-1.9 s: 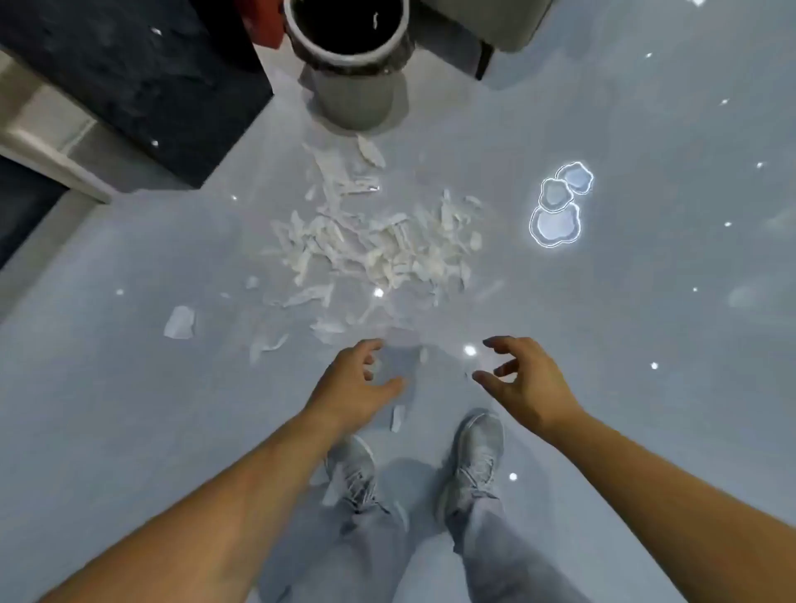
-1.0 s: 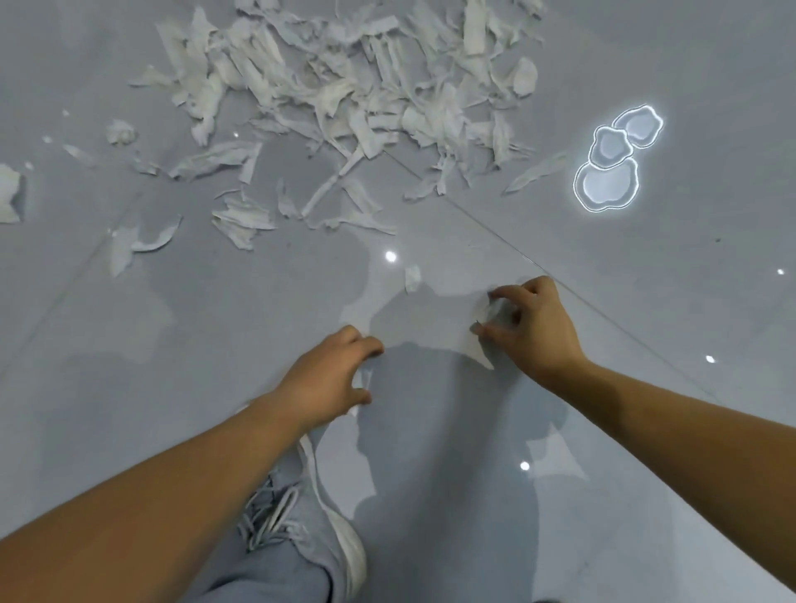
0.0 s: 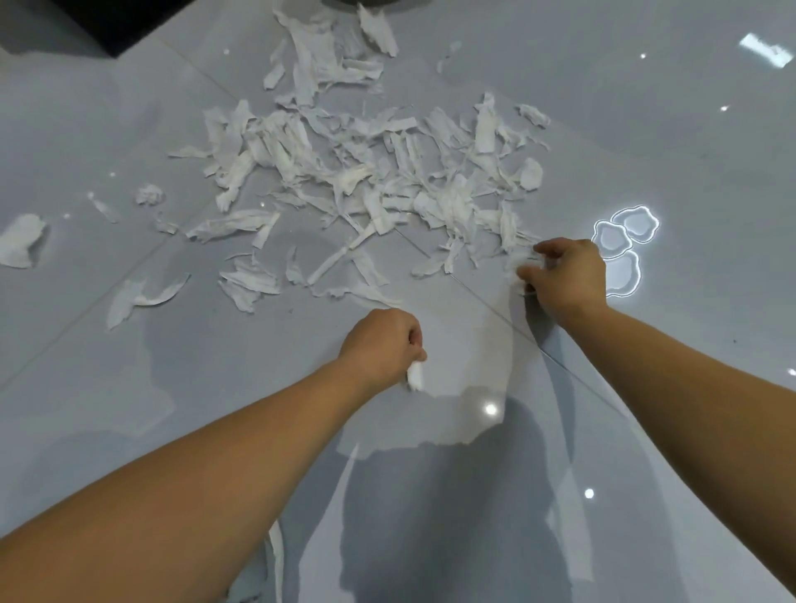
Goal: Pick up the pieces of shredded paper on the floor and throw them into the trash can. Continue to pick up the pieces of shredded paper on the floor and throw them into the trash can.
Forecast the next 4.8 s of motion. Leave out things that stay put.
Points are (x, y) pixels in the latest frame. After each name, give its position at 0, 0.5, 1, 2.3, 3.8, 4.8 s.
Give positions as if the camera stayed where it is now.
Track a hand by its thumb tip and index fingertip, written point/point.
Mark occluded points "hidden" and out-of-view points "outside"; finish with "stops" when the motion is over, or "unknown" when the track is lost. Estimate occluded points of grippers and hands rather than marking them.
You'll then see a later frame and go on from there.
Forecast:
bunch of white shredded paper: (417, 218) (425, 220) (404, 211) outside hidden hidden
bunch of white shredded paper: (454, 147) (454, 147) (454, 147) (454, 147) (429, 145) outside
left hand: (422, 351)/(415, 350) (374, 275)/(364, 270) (374, 227)/(364, 160) outside (411, 145)/(399, 112) outside
right hand: (522, 270)/(529, 255) (460, 237)/(478, 197) (421, 213)/(426, 198) outside (443, 142)/(450, 121) outside

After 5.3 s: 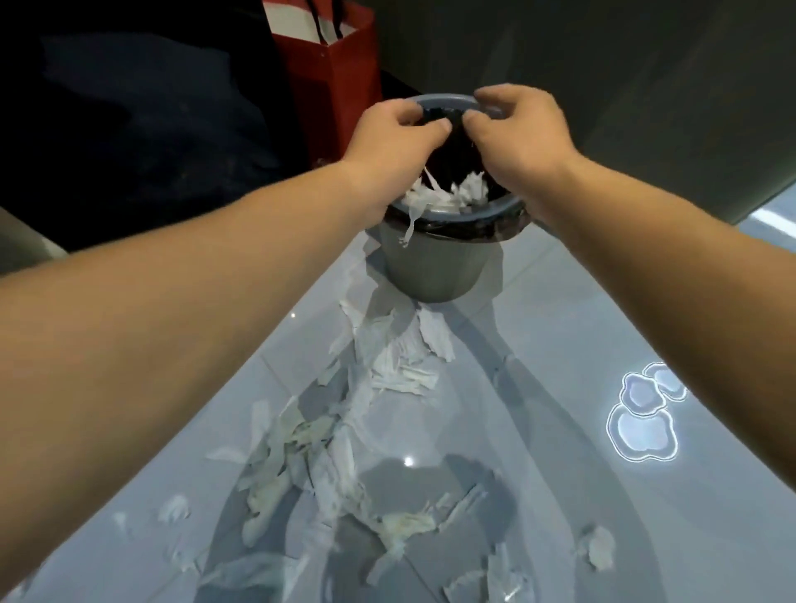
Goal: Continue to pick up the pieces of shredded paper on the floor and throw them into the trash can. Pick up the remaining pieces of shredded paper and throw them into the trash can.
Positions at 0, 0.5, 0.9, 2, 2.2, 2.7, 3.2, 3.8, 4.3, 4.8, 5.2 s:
bunch of white shredded paper: (392, 352) (393, 352) (382, 368) (453, 177) (453, 196) hidden hidden hidden hidden hidden hidden
bunch of white shredded paper: (305, 466) (305, 466) (305, 466) (305, 466) (305, 466) (305, 466) (320, 463) (297, 491) (318, 504) (352, 367) (438, 144)
left hand: (447, 123)/(441, 120) (395, 397)/(373, 318) (372, 386)/(365, 363) (457, 127)/(422, 93) (431, 164)/(409, 174) (385, 427)/(369, 391) (331, 497)/(292, 403) (316, 550)/(291, 438) (306, 525)/(309, 494) (352, 372)/(348, 360) (434, 141)/(413, 129)
right hand: (473, 108)/(474, 87) (406, 387)/(415, 324) (395, 385)/(389, 363) (475, 107)/(485, 98) (511, 165)/(508, 175) (488, 383)/(496, 368) (362, 449)/(359, 456) (318, 537)/(304, 485) (330, 520)/(323, 508) (360, 381)/(357, 375) (441, 142)/(443, 134)

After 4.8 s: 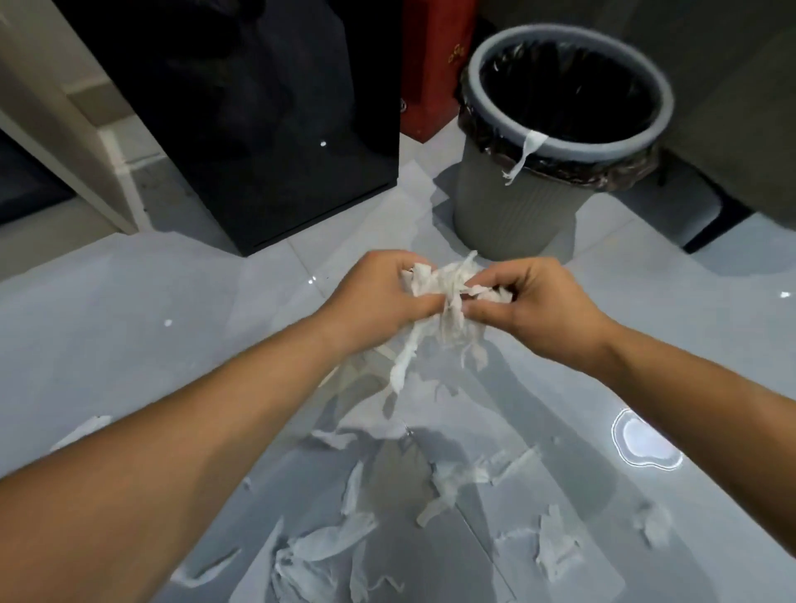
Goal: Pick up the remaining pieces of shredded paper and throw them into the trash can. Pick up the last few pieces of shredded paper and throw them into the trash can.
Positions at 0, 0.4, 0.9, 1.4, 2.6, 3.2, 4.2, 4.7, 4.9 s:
bunch of white shredded paper: (445, 298) (577, 64) (567, 134) hidden hidden hidden hidden hidden hidden
small wad of white paper scraps: hidden hidden hidden hidden (228, 470) (194, 488) (147, 483) (113, 441) (124, 455)
handful of white paper scraps: hidden hidden hidden hidden (317, 451) (329, 488) (209, 468) (201, 447) (202, 410)
left hand: (447, 303)/(442, 291) (571, 62)/(542, 49) (574, 22)/(550, 18) (369, 281)/(361, 285) (229, 477)/(230, 474) (197, 503)/(189, 480) (139, 502)/(127, 502) (96, 465)/(92, 470) (112, 477)/(95, 479)
right hand: (459, 311)/(461, 302) (588, 58)/(591, 49) (583, 72)/(596, 40) (419, 323)/(422, 321) (310, 473)/(307, 448) (325, 496)/(336, 491) (203, 492)/(189, 446) (200, 456)/(203, 447) (204, 418)/(208, 412)

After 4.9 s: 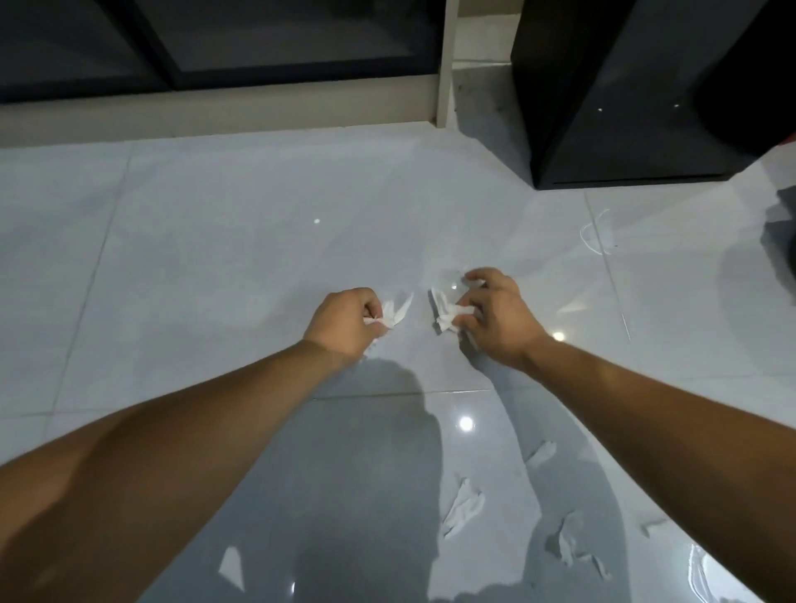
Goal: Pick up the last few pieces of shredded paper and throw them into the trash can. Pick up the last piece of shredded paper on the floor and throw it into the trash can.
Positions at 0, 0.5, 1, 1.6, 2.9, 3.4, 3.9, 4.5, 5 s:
small wad of white paper scraps: (388, 316) (407, 348) (471, 521) (573, 561) (599, 575) outside outside hidden hidden
handful of white paper scraps: (448, 312) (453, 293) (530, 468) (675, 494) outside outside outside hidden hidden
left hand: (382, 329)/(375, 323) (401, 365)/(400, 350) (466, 541)/(476, 507) (578, 561)/(574, 542) (614, 576)/(602, 563) outside outside outside outside
right hand: (465, 320)/(466, 317) (471, 301)/(468, 298) (552, 477)/(536, 454) (699, 529)/(697, 514) outside outside outside outside outside

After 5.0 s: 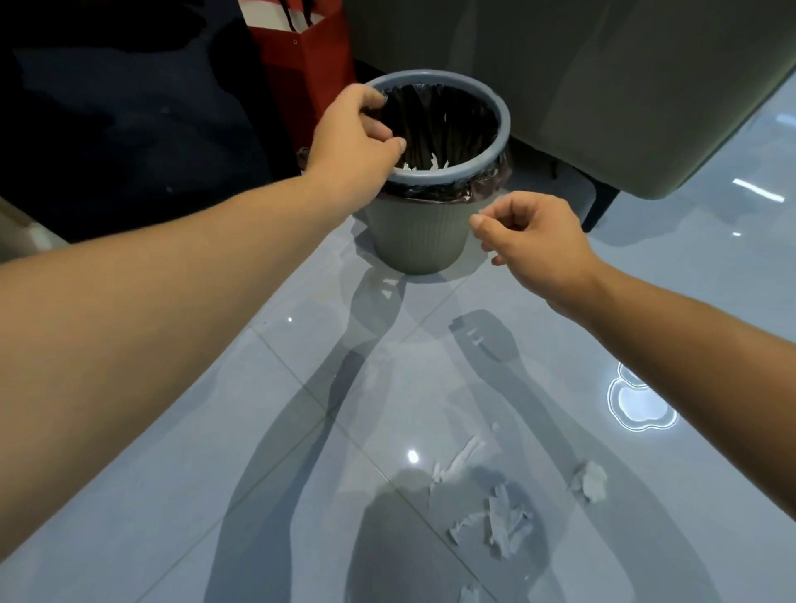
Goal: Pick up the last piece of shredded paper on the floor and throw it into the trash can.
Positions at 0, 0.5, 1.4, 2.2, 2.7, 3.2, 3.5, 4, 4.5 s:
thin white paper shreds: (453, 464) (472, 451) (452, 499) (435, 532) (393, 476) (362, 453) (365, 428) (416, 138) (404, 156)
crumpled white paper scraps: (502, 520) (502, 520) (482, 543) (452, 592) (480, 435) (498, 424) (535, 378) (460, 110) (435, 162)
left hand: (399, 143)/(381, 106) (486, 567)/(471, 456) (446, 523)/(457, 501) (419, 549)/(414, 558) (393, 489)/(388, 490) (356, 464)/(353, 463) (362, 439)/(357, 437) (415, 151)/(411, 151) (413, 121)/(402, 94)
right hand: (475, 216)/(475, 229) (562, 531)/(565, 469) (470, 593)/(481, 504) outside (482, 447)/(485, 441) (492, 428)/(497, 434) (516, 377)/(532, 384) (448, 114)/(460, 109) (438, 96)/(441, 89)

